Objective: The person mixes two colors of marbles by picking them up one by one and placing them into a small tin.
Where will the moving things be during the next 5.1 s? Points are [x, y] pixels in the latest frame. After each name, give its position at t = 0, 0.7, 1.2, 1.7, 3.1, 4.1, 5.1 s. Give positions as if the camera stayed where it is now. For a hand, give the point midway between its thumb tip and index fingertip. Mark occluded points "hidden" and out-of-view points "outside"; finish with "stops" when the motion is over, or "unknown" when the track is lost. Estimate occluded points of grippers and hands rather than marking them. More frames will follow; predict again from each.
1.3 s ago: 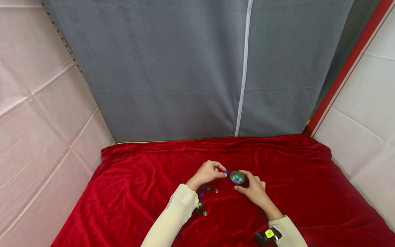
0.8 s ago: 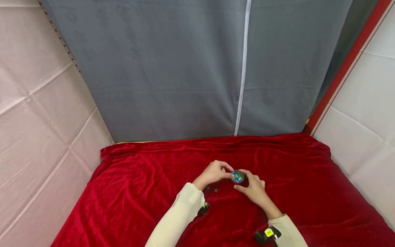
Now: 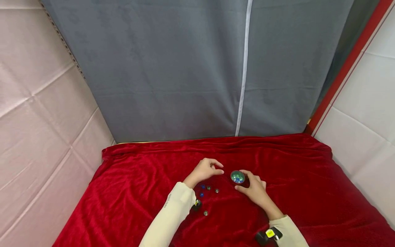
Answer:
blue glass marble: hidden [207, 176] [207, 176] [207, 175] [210, 172] [228, 173] hidden
left hand: [223, 171] [210, 173] [208, 176] [208, 178] [211, 175] [230, 175] [234, 176]

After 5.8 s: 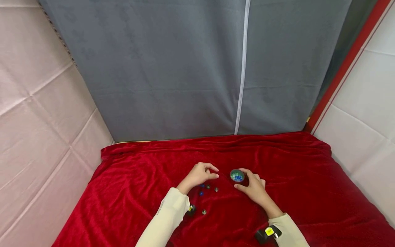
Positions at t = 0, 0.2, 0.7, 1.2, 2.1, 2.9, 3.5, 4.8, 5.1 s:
blue glass marble: [202, 186] [202, 186] [202, 186] [203, 186] [203, 185] [203, 184] [208, 181] [228, 176] [232, 174]
left hand: [219, 175] [214, 176] [208, 181] [205, 184] [204, 188] [204, 187] [209, 184] [230, 180] [233, 178]

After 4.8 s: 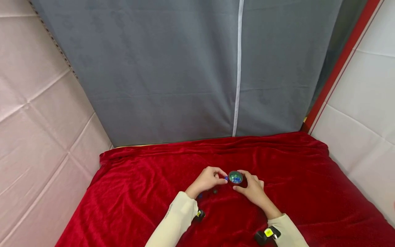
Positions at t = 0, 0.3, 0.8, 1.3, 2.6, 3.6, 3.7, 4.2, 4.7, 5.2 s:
left hand: [228, 182] [231, 179] [232, 178] [227, 179] [202, 192] [200, 198] [200, 199] [200, 198] [201, 197] [201, 193]

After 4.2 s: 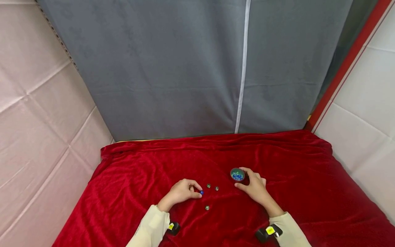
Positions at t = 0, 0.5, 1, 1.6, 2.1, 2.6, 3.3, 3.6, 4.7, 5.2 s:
blue glass marble: [202, 193] [202, 191] [203, 187] [209, 181] [218, 177] [227, 173] hidden hidden hidden hidden
left hand: [202, 195] [202, 194] [203, 190] [209, 185] [218, 180] [228, 176] [233, 175] [225, 175] [212, 185] [210, 187]

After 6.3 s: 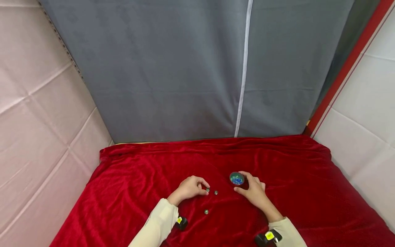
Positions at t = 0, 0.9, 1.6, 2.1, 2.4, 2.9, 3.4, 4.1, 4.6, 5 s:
green glass marble: [207, 190] [208, 189] [209, 182] [214, 179] [219, 178] [230, 176] [237, 176] hidden hidden hidden
left hand: [209, 193] [209, 192] [210, 186] [216, 183] [221, 181] [232, 179] [239, 179] [233, 180] [224, 185] [221, 188]

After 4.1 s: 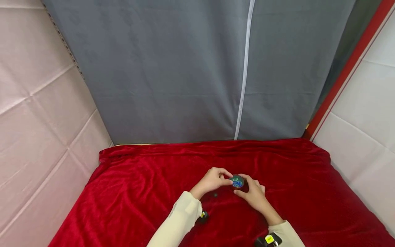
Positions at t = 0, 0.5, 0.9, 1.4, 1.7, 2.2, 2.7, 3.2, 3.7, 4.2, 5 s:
green glass marble: [215, 196] [215, 196] [215, 196] [215, 196] [215, 196] [215, 195] [216, 193] [218, 187] [227, 180] [233, 177] hidden
left hand: [233, 182] [224, 187] [220, 191] [217, 196] [217, 198] [216, 199] [217, 196] [219, 190] [228, 184] [234, 181] [232, 179]

